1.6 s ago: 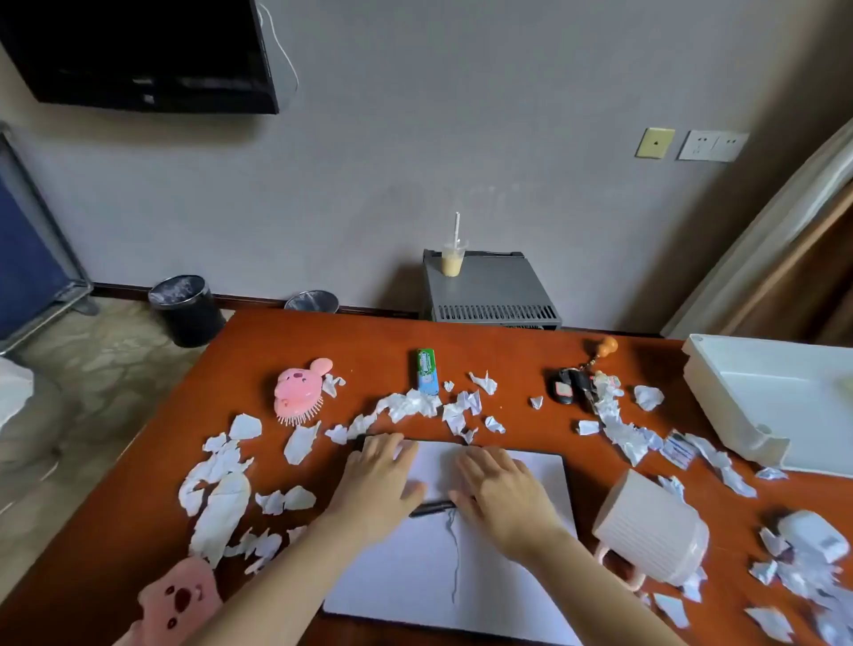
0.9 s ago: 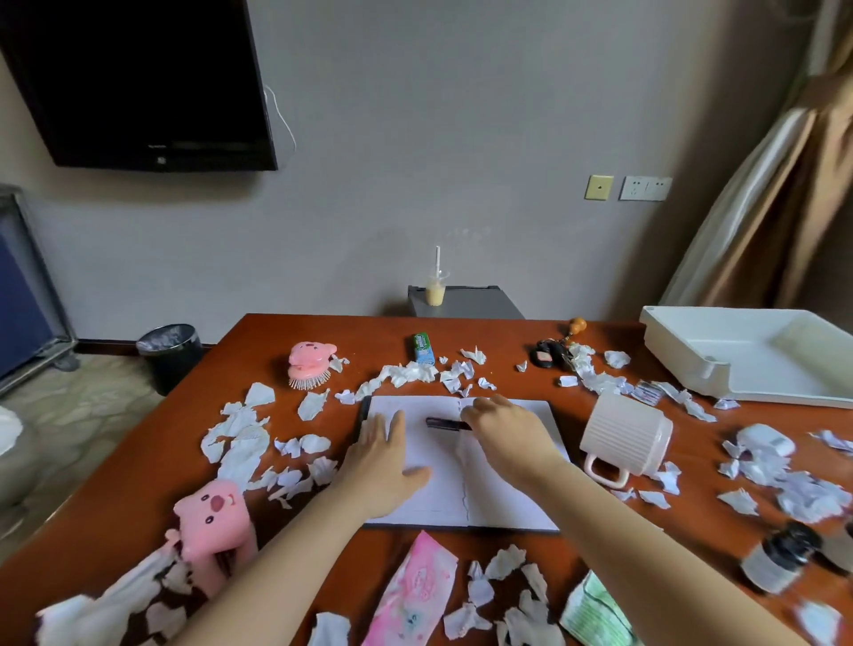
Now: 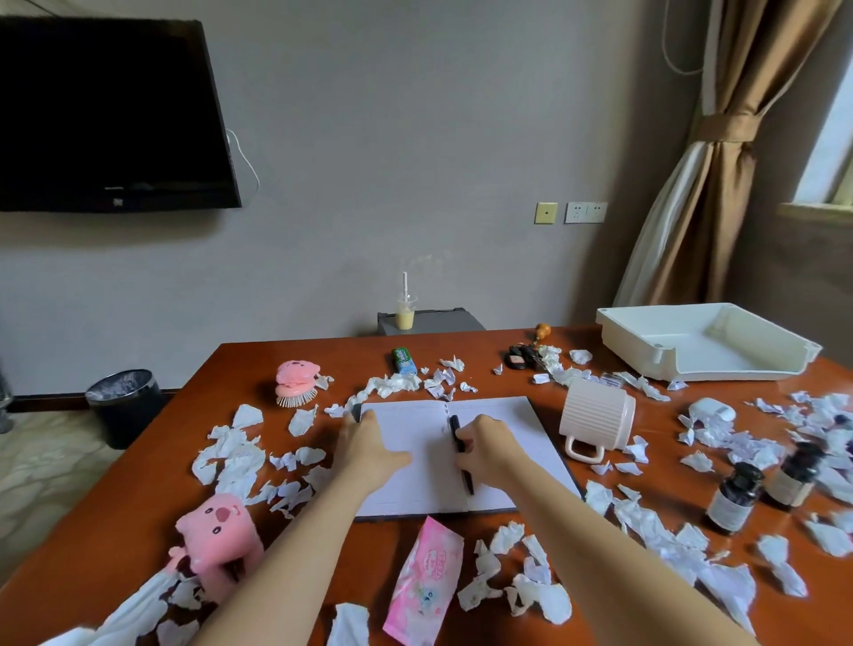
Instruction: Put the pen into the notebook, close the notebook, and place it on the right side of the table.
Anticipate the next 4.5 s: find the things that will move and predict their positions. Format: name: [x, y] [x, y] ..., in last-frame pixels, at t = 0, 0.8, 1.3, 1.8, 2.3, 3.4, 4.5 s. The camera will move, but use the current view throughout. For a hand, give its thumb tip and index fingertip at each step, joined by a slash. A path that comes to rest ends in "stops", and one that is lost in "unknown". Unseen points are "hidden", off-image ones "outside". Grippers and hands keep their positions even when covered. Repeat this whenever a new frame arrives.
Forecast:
black notebook: [453, 456] [487, 454] [486, 449] [485, 452] [485, 388] outside outside
left hand: [413, 450]/[372, 409] [435, 377]/[447, 355] [490, 474]/[473, 429] [465, 444]/[414, 410] [466, 376]/[424, 333] outside/[805, 341] outside
right hand: [465, 452]/[460, 448] [474, 351]/[461, 370] [501, 454]/[515, 440] [503, 458]/[512, 442] [500, 386]/[505, 383] outside outside

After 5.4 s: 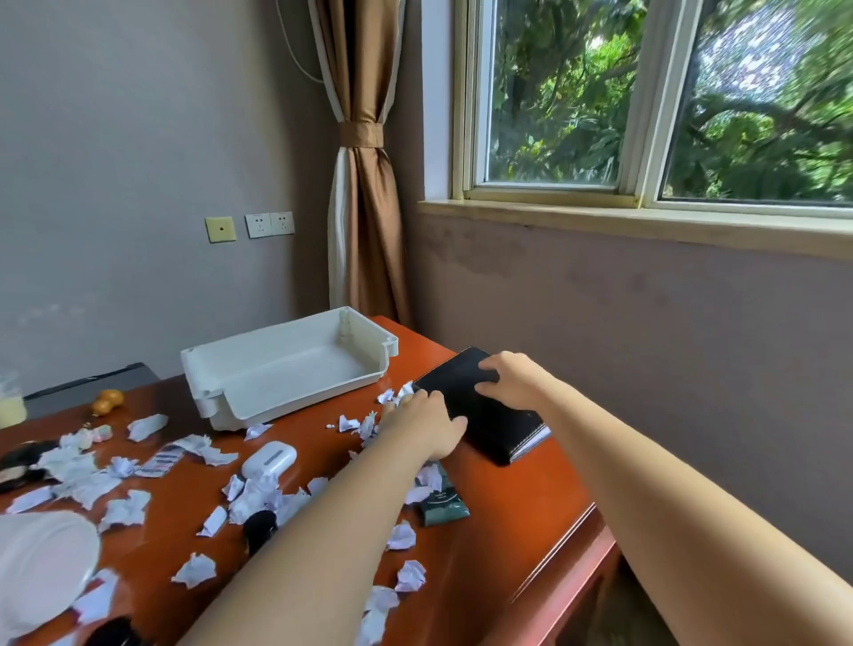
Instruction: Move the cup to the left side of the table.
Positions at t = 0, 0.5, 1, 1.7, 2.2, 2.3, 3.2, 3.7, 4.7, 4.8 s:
black notebook: [482, 404] [458, 406] stops
pale pink ribbed mug: [40, 573] [40, 573] [40, 573] [39, 575] outside outside outside outside hidden hidden
left hand: [462, 411]/[435, 403] [295, 437]/[275, 427] outside outside outside outside outside outside unknown
right hand: [479, 383]/[482, 367] [322, 414]/[325, 397] [17, 532]/[61, 472] outside outside outside outside outside unknown

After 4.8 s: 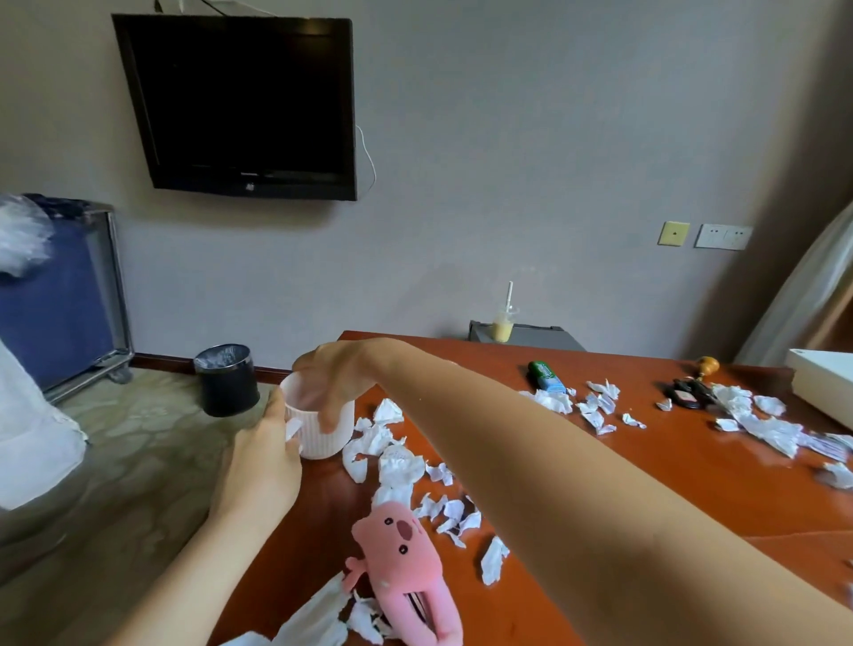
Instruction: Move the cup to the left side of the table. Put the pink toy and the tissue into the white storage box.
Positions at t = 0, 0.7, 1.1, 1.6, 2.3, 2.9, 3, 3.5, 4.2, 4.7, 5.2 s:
pink plush toy: [404, 569] [404, 569] [404, 569] [404, 569] [498, 541] outside outside outside outside outside outside
pink tissue pack: outside outside outside outside [648, 614] outside outside outside outside outside outside
left hand: [285, 431]/[270, 373] [326, 417]/[280, 367] [420, 480]/[398, 419] [458, 578]/[425, 468] [517, 548]/[475, 427] outside/[824, 355] outside outside outside outside outside
right hand: [325, 425]/[303, 368] [348, 419]/[320, 344] [464, 444]/[440, 402] [644, 632]/[595, 533] [655, 607]/[633, 533] outside outside outside outside outside outside

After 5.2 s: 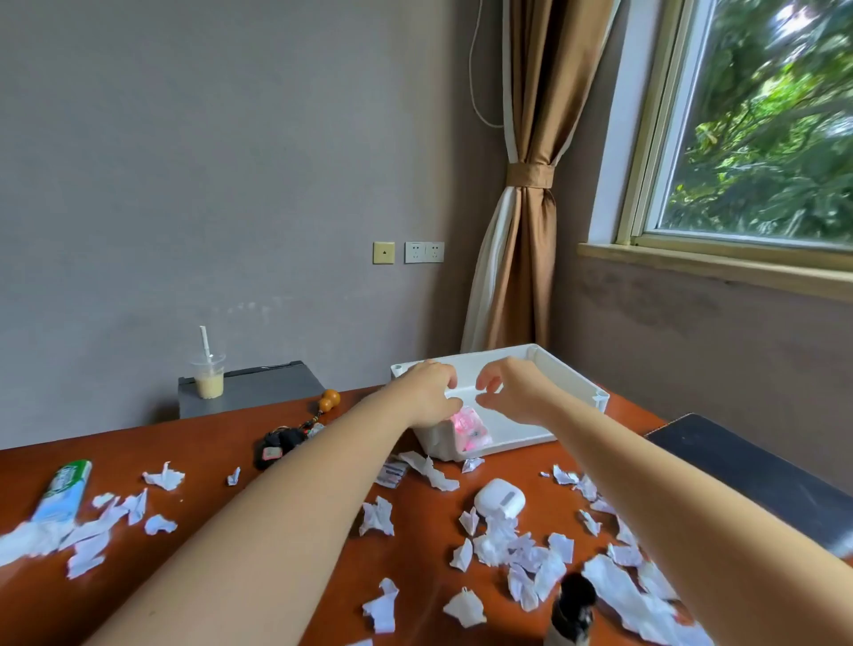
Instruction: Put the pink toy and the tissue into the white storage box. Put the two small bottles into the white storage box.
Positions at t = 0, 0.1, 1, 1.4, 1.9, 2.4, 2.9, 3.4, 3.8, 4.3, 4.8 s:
small dark bottle with white label: outside outside outside outside [446, 539] [422, 347] [420, 367] [416, 381] stops
small dark bottle with cream label: [572, 613] [572, 613] [572, 613] [566, 617] [548, 477] [470, 362] [448, 373] [433, 384] stops
left hand: [458, 395]/[455, 375] [464, 398]/[463, 379] outside/[519, 638] outside/[502, 633] [453, 502]/[455, 483] [406, 318]/[426, 310] [404, 345]/[428, 343] [406, 369]/[423, 363] [415, 368]/[419, 356] [458, 392]/[462, 372] [529, 510]/[521, 485]
right hand: [476, 394]/[477, 385] [483, 393]/[480, 380] [577, 617]/[558, 581] [579, 601]/[549, 559] [555, 453]/[542, 431] [472, 340]/[482, 338] [452, 354]/[456, 351] [433, 377]/[437, 369] [435, 368]/[439, 357] [501, 393]/[504, 384] [627, 499]/[614, 475]

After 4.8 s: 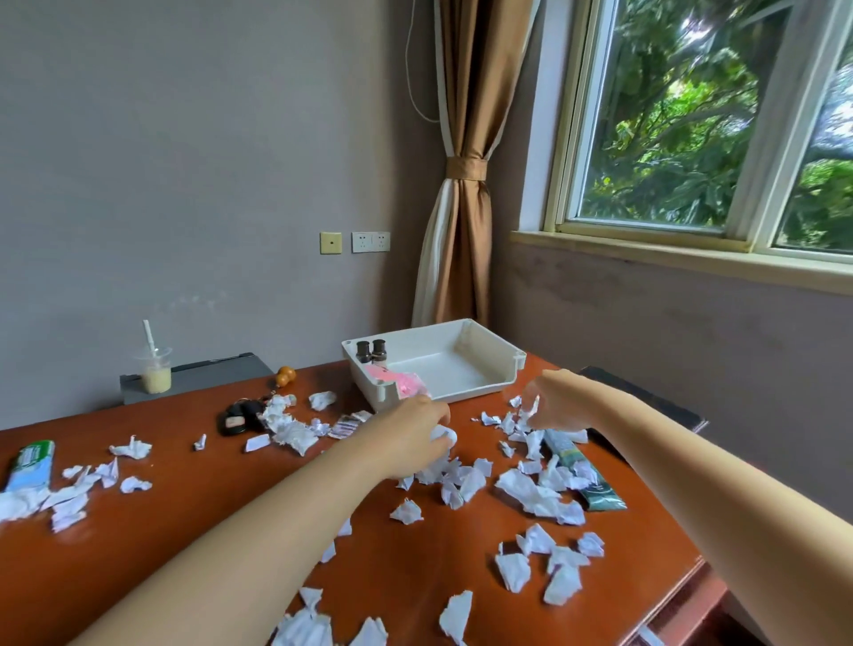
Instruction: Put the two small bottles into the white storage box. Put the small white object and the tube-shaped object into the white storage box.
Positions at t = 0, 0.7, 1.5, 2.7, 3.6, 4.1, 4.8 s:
white earbud case: [444, 436] [437, 439] [428, 443] [446, 369] [445, 391] [436, 390] [436, 390]
green squeeze tube: [580, 469] [577, 459] [574, 435] [466, 353] [446, 370] stops
left hand: [453, 432]/[449, 418] [459, 427]/[450, 415] [427, 455]/[426, 436] [446, 360]/[438, 357] [434, 380]/[429, 376] [445, 355]/[438, 352] [344, 548]/[339, 506]
right hand: [527, 421]/[521, 407] [557, 446]/[567, 442] [558, 431]/[560, 428] [467, 351]/[463, 338] [449, 372]/[451, 366] [456, 353]/[454, 353] [376, 460]/[371, 442]

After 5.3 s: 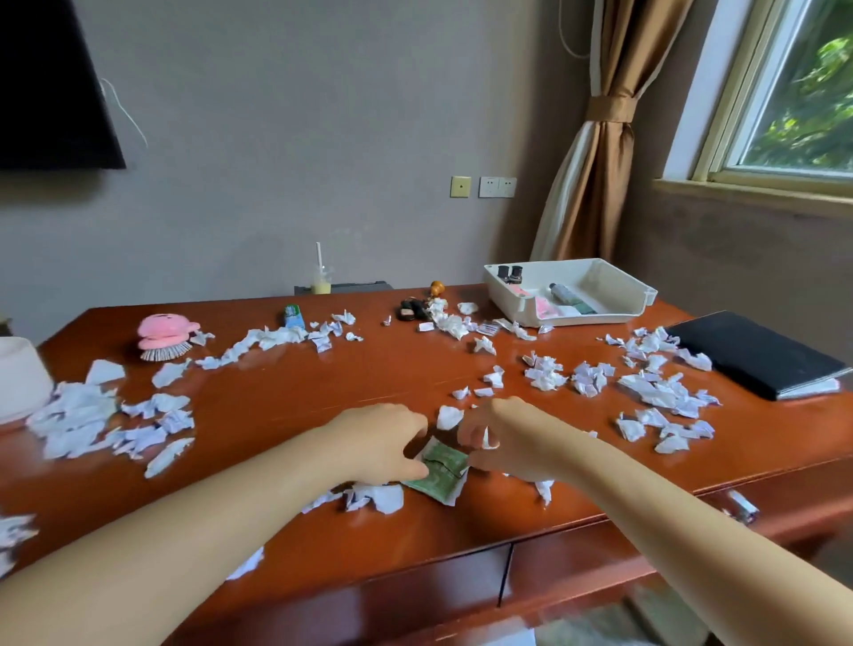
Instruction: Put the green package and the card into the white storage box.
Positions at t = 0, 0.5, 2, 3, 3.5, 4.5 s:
green and white sachet: [439, 470] [432, 467] [434, 331] [431, 325] [498, 286] [539, 281]
small printed card: [486, 328] [486, 328] [485, 328] [484, 338] [547, 301] [557, 300]
left hand: [429, 463]/[423, 432] [419, 480]/[430, 452] [426, 325]/[428, 320] [422, 315]/[423, 312] [486, 273]/[492, 264] [530, 259]/[539, 261]
right hand: [468, 451]/[456, 438] [452, 475]/[422, 441] [481, 329]/[482, 324] [481, 341]/[489, 327] [560, 290]/[542, 280] [564, 289]/[557, 285]

